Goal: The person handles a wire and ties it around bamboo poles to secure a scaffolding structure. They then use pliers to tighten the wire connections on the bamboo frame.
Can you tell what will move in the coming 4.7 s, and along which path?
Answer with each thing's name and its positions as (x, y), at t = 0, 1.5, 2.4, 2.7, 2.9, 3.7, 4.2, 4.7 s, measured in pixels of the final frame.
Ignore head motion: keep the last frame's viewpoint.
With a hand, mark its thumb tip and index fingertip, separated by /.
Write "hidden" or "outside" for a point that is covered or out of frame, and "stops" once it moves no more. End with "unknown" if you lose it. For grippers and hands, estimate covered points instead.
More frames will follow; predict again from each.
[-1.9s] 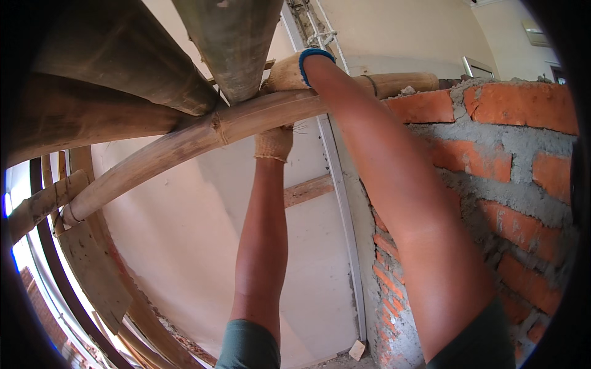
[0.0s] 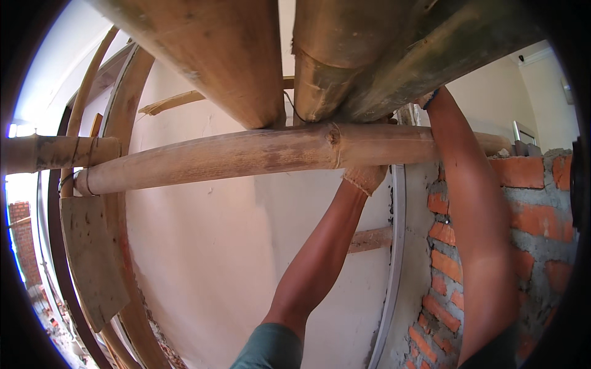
thin dark tie wire: (292, 106) (313, 179) (354, 133) (392, 118) (384, 118) (384, 111) (386, 110) (387, 117)
left hand: (390, 144)/(389, 123) (342, 185)/(355, 206) (355, 133)/(371, 188) (371, 100)/(388, 169) (371, 87)/(396, 142) (386, 111)/(369, 142) (378, 110)/(378, 137) (376, 112)/(390, 124)
right hand: (380, 70)/(374, 61) (391, 109)/(384, 111) (393, 115)/(389, 123) (390, 122)/(391, 124) (387, 128)/(390, 120) (386, 133)/(389, 130) (396, 130)/(400, 131) (395, 141)/(396, 139)

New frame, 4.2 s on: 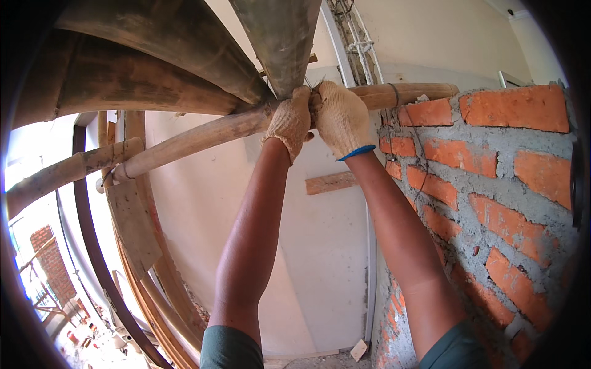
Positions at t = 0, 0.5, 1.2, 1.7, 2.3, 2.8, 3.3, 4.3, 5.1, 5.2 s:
thin dark tie wire: (311, 86) (314, 90) (309, 87) (302, 100) (328, 93) (312, 99) (306, 104) (312, 102) (316, 93) (316, 92)
left hand: (304, 88)/(314, 104) (308, 87)/(323, 93) (317, 90)/(327, 101) (320, 92)/(332, 107) (351, 100)/(349, 101) (323, 90)/(338, 106) (324, 94)/(335, 117) (328, 92)/(337, 116) (320, 94)/(333, 112) (321, 96)/(331, 113)
right hand: (316, 100)/(323, 99) (316, 107)/(319, 105) (314, 83)/(315, 84) (328, 52)/(335, 47) (337, 41)/(340, 34) (313, 42)/(313, 32) (309, 40)/(307, 29) (332, 42)/(331, 32) (341, 97)/(344, 98) (338, 93)/(340, 94)

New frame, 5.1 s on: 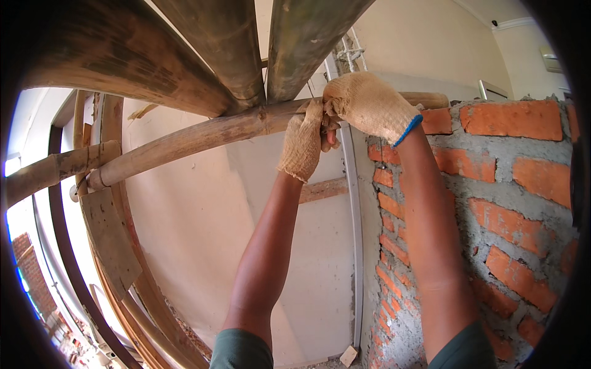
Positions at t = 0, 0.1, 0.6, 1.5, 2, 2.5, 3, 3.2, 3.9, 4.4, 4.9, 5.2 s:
thin dark tie wire: (312, 98) (312, 97) (304, 91) (305, 84) (302, 85) hidden hidden hidden (320, 92) (320, 82) (320, 95) (321, 99)
left hand: (318, 99)/(329, 119) (318, 102)/(326, 120) (307, 113)/(312, 132) (312, 81)/(319, 86) (305, 92)/(309, 96) (315, 98)/(312, 97) (310, 107)/(305, 104) (310, 113)/(304, 107) (322, 98)/(331, 90) (332, 92)/(337, 75) (333, 97)/(340, 81) (336, 105)/(341, 95)
right hand: (337, 104)/(340, 104) (335, 99)/(336, 100) (319, 76)/(320, 78) (319, 75)/(310, 78) (317, 74)/(312, 78) (311, 100)/(317, 96) (294, 108)/(308, 98) (294, 106)/(304, 101) (330, 90)/(333, 94) (339, 88)/(341, 89) (345, 99)/(347, 96) (350, 110)/(353, 110)

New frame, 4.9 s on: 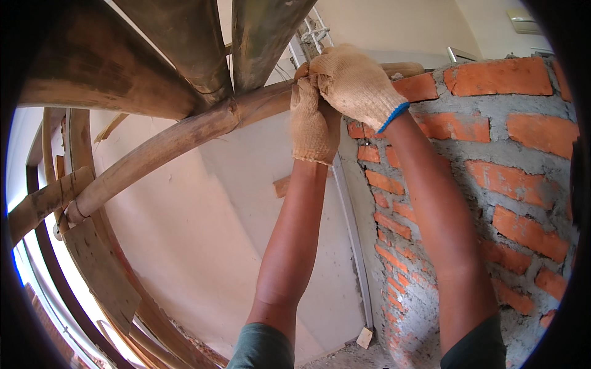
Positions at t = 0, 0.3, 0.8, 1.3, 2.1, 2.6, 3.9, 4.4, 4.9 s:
thin dark tie wire: (292, 77) (293, 82) (285, 93) (283, 90) (280, 61) (277, 59) (275, 75) (271, 73) (268, 75)
left hand: (307, 77)/(311, 61) (310, 86)/(314, 75) (317, 107)/(327, 109) (298, 99)/(307, 111) (282, 65)/(288, 59) (284, 64)/(286, 60) (285, 70)/(289, 64) (274, 68)/(279, 63) (273, 72)/(274, 71)
right hand: (319, 78)/(320, 75) (326, 89)/(328, 88) (275, 79)/(288, 79) (287, 85)/(288, 83) (291, 76)/(289, 75) (313, 54)/(307, 50) (289, 67)/(286, 65) (284, 70)/(282, 67) (285, 73)/(283, 69)

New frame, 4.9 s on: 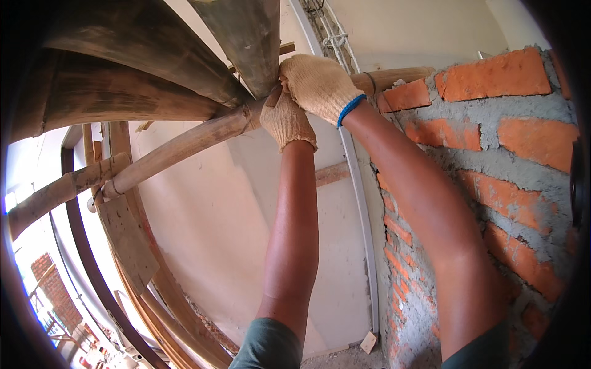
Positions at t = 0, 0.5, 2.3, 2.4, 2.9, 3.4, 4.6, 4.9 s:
thin dark tie wire: (280, 82) (285, 77) (285, 78) (276, 81) (265, 107) (267, 108) (272, 91) (272, 91)
left hand: (284, 80)/(288, 77) (292, 88)/(290, 77) (286, 79)/(288, 73) (285, 80)/(287, 71) (297, 61)/(310, 60) (308, 62)/(315, 65) (128, 112)/(137, 103) (123, 115)/(139, 107)
right hand: (294, 80)/(294, 77) (296, 79)/(296, 75) (285, 86)/(291, 90) (283, 85)/(289, 89) (279, 102)/(287, 91) (277, 117)/(281, 104) (296, 52)/(286, 49) (306, 49)/(303, 39)

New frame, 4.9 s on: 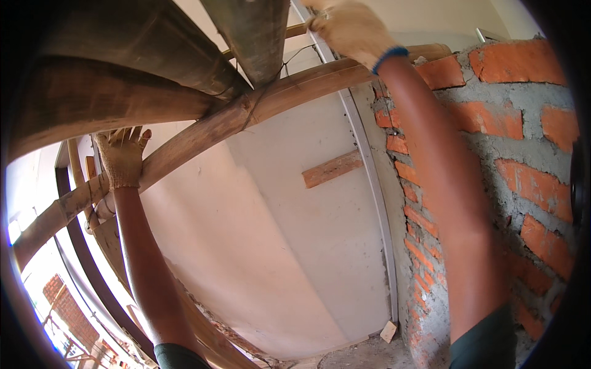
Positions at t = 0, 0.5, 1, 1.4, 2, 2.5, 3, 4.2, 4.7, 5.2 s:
metal pliers with yellow grips: hidden hidden hidden hidden hidden hidden hidden outside outside (434, 118)
left hand: (103, 129)/(120, 117) (102, 171)/(98, 162) (342, 360)/(343, 360) outside outside outside outside outside outside (317, 257)/(328, 235)
right hand: (307, 27)/(300, 17) (303, 70)/(312, 53) outside unknown

